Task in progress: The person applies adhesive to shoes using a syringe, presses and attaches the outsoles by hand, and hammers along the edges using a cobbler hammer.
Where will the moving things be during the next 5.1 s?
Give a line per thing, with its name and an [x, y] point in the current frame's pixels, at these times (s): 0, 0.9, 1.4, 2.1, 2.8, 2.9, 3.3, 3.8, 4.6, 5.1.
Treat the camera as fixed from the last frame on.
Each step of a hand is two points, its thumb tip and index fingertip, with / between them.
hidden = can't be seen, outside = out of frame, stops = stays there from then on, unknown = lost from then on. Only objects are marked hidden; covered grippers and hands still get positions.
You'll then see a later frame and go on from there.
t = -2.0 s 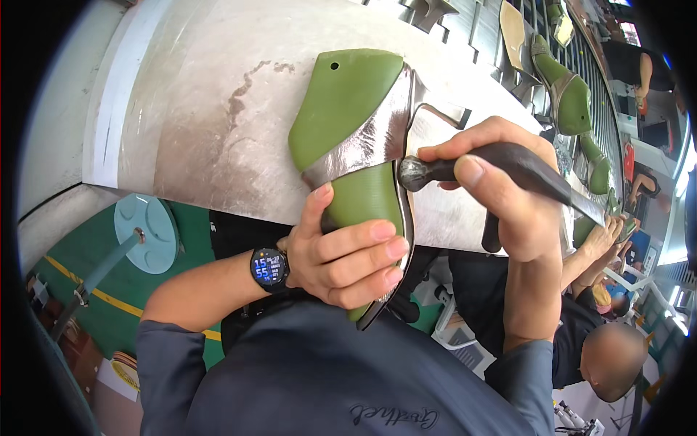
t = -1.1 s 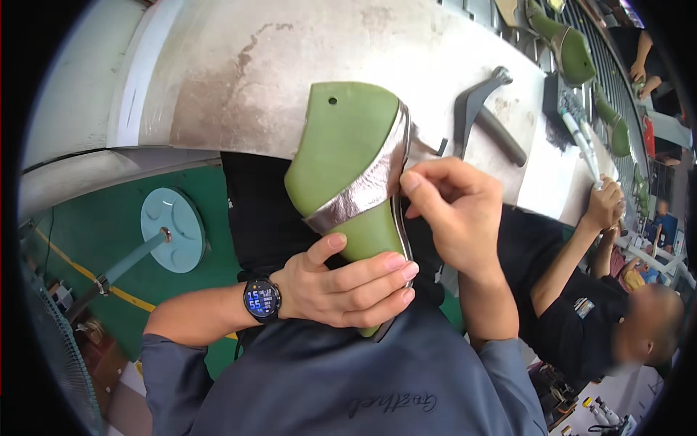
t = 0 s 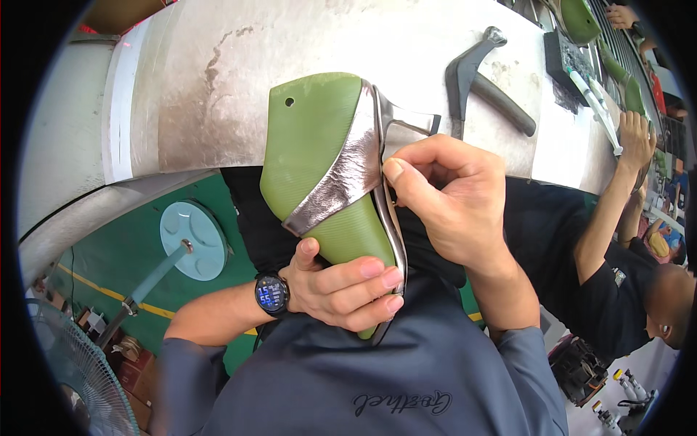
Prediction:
green shoe last with wide metallic strap sandal: [338, 191] [331, 181] [337, 190] [346, 187] [352, 187] [356, 187] hidden hidden [351, 188] [345, 188]
glue syringe with green tip: [587, 94] [609, 167] [482, 189] [467, 211] [474, 193] [473, 205] [465, 203] [468, 188] [481, 228] [425, 247]
left hand: [383, 285]/[396, 295] [389, 271]/[365, 284] [372, 275]/[369, 291] [379, 280]/[376, 291] [378, 286]/[379, 295] [379, 287]/[381, 297] unknown
right hand: [393, 162]/[391, 163] [589, 136]/[591, 106] [400, 170]/[419, 137] [383, 158]/[395, 151] [389, 152]/[399, 142] [392, 158]/[403, 149] [390, 164]/[397, 157] [385, 156]/[395, 146] [461, 242]/[477, 179] [408, 363]/[416, 255]

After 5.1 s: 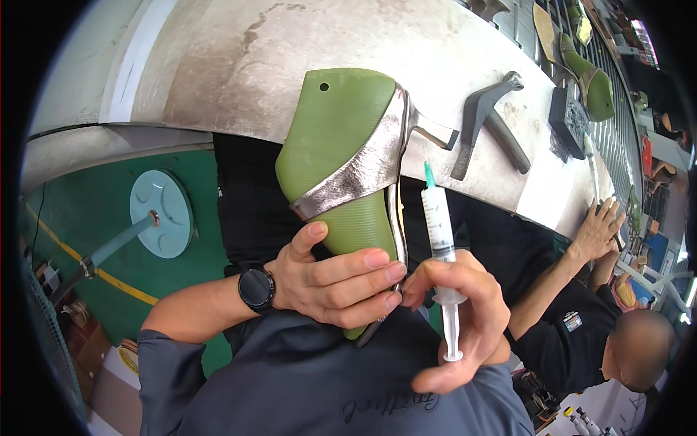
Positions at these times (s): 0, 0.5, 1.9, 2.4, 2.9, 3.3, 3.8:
green shoe last with wide metallic strap sandal: [351, 187] [350, 189] [312, 107] [316, 116] [291, 113] [141, 5] [118, 24]
glue syringe with green tip: [442, 251] [426, 251] [598, 168] [575, 141] stops
left hand: [382, 289]/[393, 292] [381, 290]/[391, 291] [312, 215]/[239, 136] [191, 221]/[201, 154] [256, 225]/[286, 98] outside unknown
right hand: [404, 365]/[430, 259] [403, 353]/[413, 276] [623, 180]/[596, 149] [528, 161]/[471, 136] [433, 141]/[425, 49] [624, 129]/[629, 128] [573, 126]/[581, 121]

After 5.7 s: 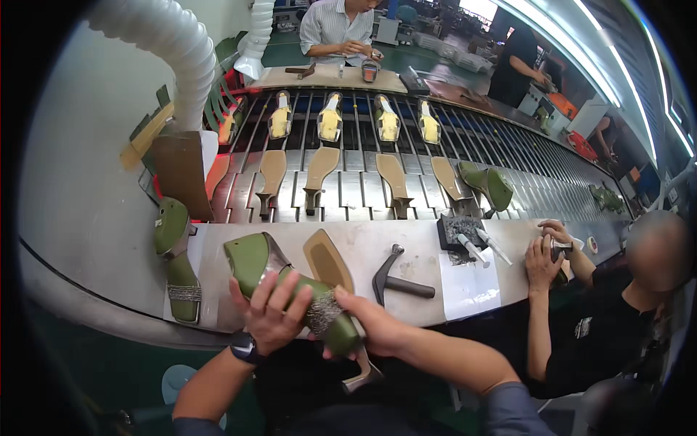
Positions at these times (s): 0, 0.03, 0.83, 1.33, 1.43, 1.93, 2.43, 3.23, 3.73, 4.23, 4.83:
green shoe last with rhinestone strap upper: [292, 292] [283, 293] [244, 279] [276, 250] [283, 251] [300, 247] [311, 288] [311, 290] [345, 277] [350, 265] [341, 283]
tan outsole with metallic heel: [340, 300] [337, 309] [346, 259] [346, 259] [343, 260] [374, 337] [316, 336] [296, 354] [296, 346] [317, 300] [297, 322]
left hand: [307, 294]/[306, 280] [294, 296]/[289, 282] [226, 304]/[231, 258] [256, 293]/[260, 241] [260, 293]/[265, 241] [260, 294]/[278, 239] [255, 298]/[281, 251] [271, 330]/[287, 273] [271, 335]/[297, 271] [245, 235]/[302, 214] [252, 315]/[270, 251]
right hand: [341, 273]/[321, 291] [330, 286]/[309, 303] [363, 241]/[375, 222] [351, 277]/[359, 270] [366, 289]/[374, 275] [376, 347]/[367, 342] [315, 353]/[304, 355] [305, 359]/[299, 366] [313, 357]/[299, 349] [332, 292]/[311, 290] [326, 312]/[307, 300]

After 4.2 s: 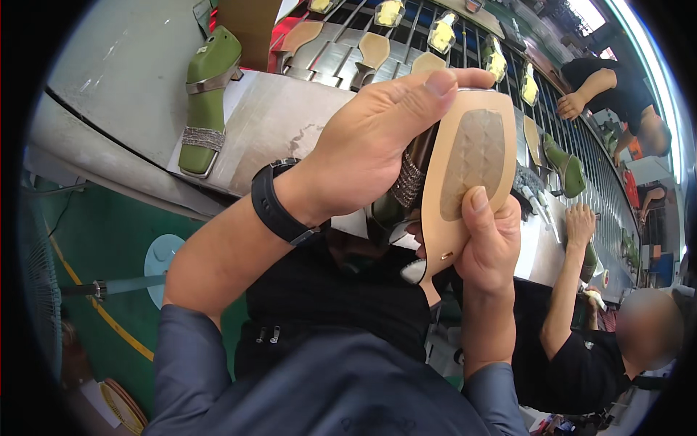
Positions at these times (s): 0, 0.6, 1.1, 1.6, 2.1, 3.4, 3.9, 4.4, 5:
green shoe last with rhinestone strap upper: [408, 174] [390, 175] [329, 208] [318, 190] [311, 174] [365, 224] [373, 213] [369, 214] [366, 210]
tan outsole with metallic heel: [463, 185] [450, 202] [340, 261] [284, 226] [268, 192] [391, 236] [395, 271] [385, 225] [385, 218]
left hand: [442, 61]/[489, 83] [424, 166]/[448, 99] [336, 226]/[312, 186] [285, 151]/[264, 125] [271, 101]/[254, 95] [388, 142]/[401, 157] [366, 114]/[407, 162] [375, 134]/[410, 172] [418, 123]/[420, 151]
right hand: [477, 185]/[436, 174] [478, 204]/[436, 183] [335, 289]/[348, 286] [310, 260]/[331, 255] [303, 236]/[327, 241] [404, 245]/[434, 191] [433, 293]/[414, 274] [416, 228]/[385, 219] [434, 193]/[403, 192]

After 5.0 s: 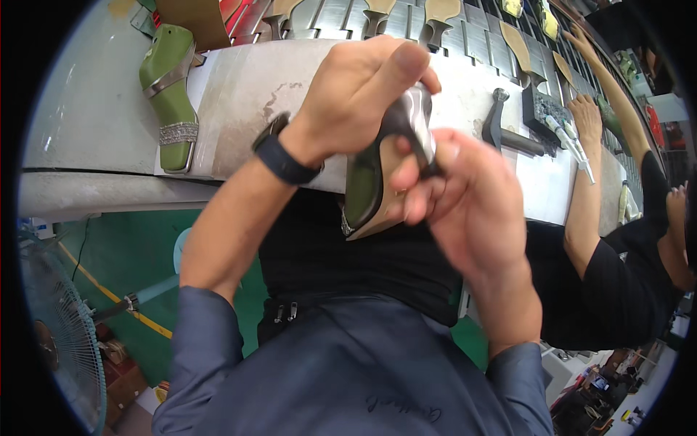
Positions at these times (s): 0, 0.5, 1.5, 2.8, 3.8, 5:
green shoe last with rhinestone strap upper: [370, 169] [385, 156] [387, 161] [376, 138] [376, 140] [372, 143]
tan outsole with metallic heel: [394, 174] [423, 163] [424, 166] [382, 170] [370, 180] [359, 211]
left hand: [410, 49]/[426, 88] [430, 35]/[429, 73] [429, 46]/[422, 69] [360, 201]/[352, 132] [366, 190]/[373, 141] [365, 190]/[375, 153]
right hand: [452, 136]/[413, 140] [413, 95]/[452, 118] [413, 137]/[438, 145] [406, 165]/[406, 103] [393, 181]/[394, 116] [390, 184]/[394, 129]

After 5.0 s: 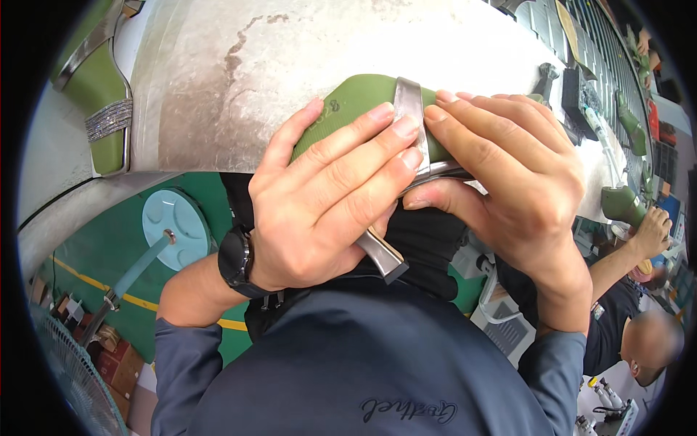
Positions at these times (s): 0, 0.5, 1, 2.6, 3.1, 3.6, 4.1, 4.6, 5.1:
cobbler hammer: [543, 83] [543, 83] [543, 83] [553, 182] [595, 133] [592, 69] [564, 182] [516, 213] [507, 232]
green shoe last with rhinestone strap upper: [403, 125] [398, 126] [394, 123] [459, 86] [472, 96] [478, 93] [477, 95] [444, 90] [447, 90]
tan outsole with metallic heel: [381, 234] [384, 208] [387, 233] [478, 106] [485, 115] [490, 114] [487, 111] [446, 135] [454, 128]
left hand: [383, 191]/[411, 148] [389, 183]/[408, 141] [396, 192]/[410, 145] [489, 87]/[467, 22] [471, 120]/[508, 19] [470, 120]/[505, 19] [468, 126]/[500, 21] [467, 86]/[458, 42] [464, 70]/[445, 41]
right hand: [426, 193]/[444, 113] [436, 186]/[439, 109] [409, 194]/[431, 105] [523, 152]/[544, 118] [568, 114]/[548, 90] [570, 44]/[551, 35] [514, 169]/[538, 126] [470, 180]/[505, 144] [439, 201]/[465, 160]

